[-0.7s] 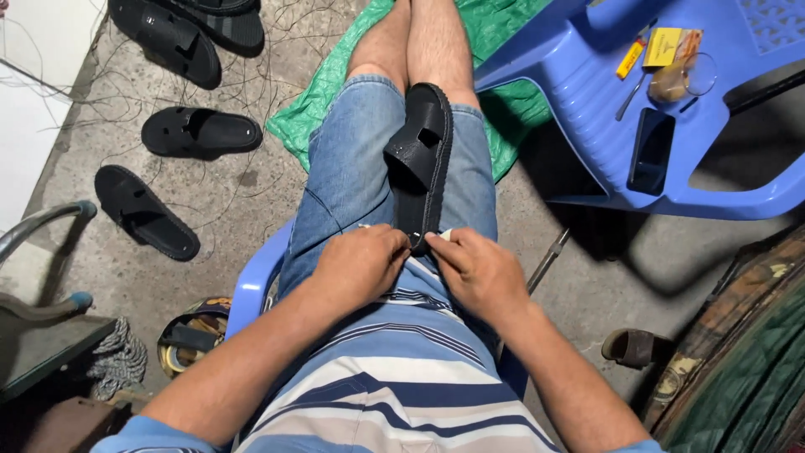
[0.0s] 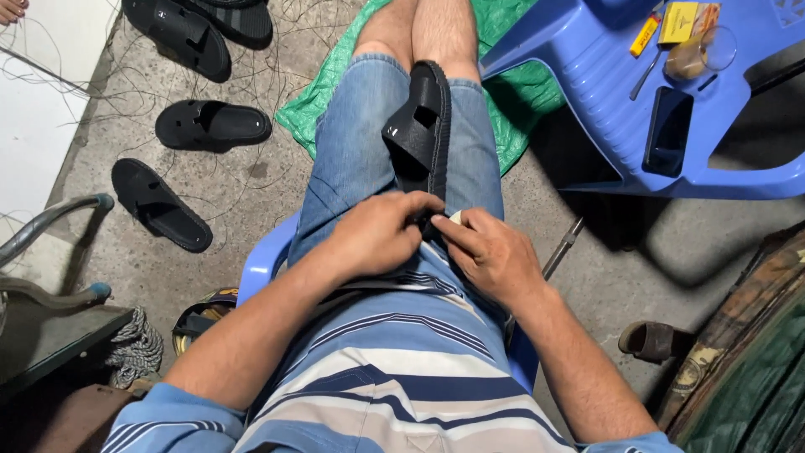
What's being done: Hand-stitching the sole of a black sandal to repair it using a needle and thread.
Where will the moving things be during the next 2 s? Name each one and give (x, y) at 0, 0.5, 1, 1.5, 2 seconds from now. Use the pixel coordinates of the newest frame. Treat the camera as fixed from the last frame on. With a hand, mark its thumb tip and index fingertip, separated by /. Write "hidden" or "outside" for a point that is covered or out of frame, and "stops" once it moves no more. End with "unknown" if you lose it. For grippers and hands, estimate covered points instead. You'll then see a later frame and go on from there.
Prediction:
brass-handled stitching needle: hidden (482, 227) (517, 235) (474, 230) (490, 231)
left hand: (417, 229)/(443, 206) (418, 248)/(422, 198) (425, 236)/(426, 184) (432, 229)/(430, 178) (426, 238)/(428, 190)
right hand: (451, 239)/(432, 218) (453, 226)/(451, 218) (515, 188)/(512, 191) (451, 232)/(450, 231) (459, 227)/(462, 239)

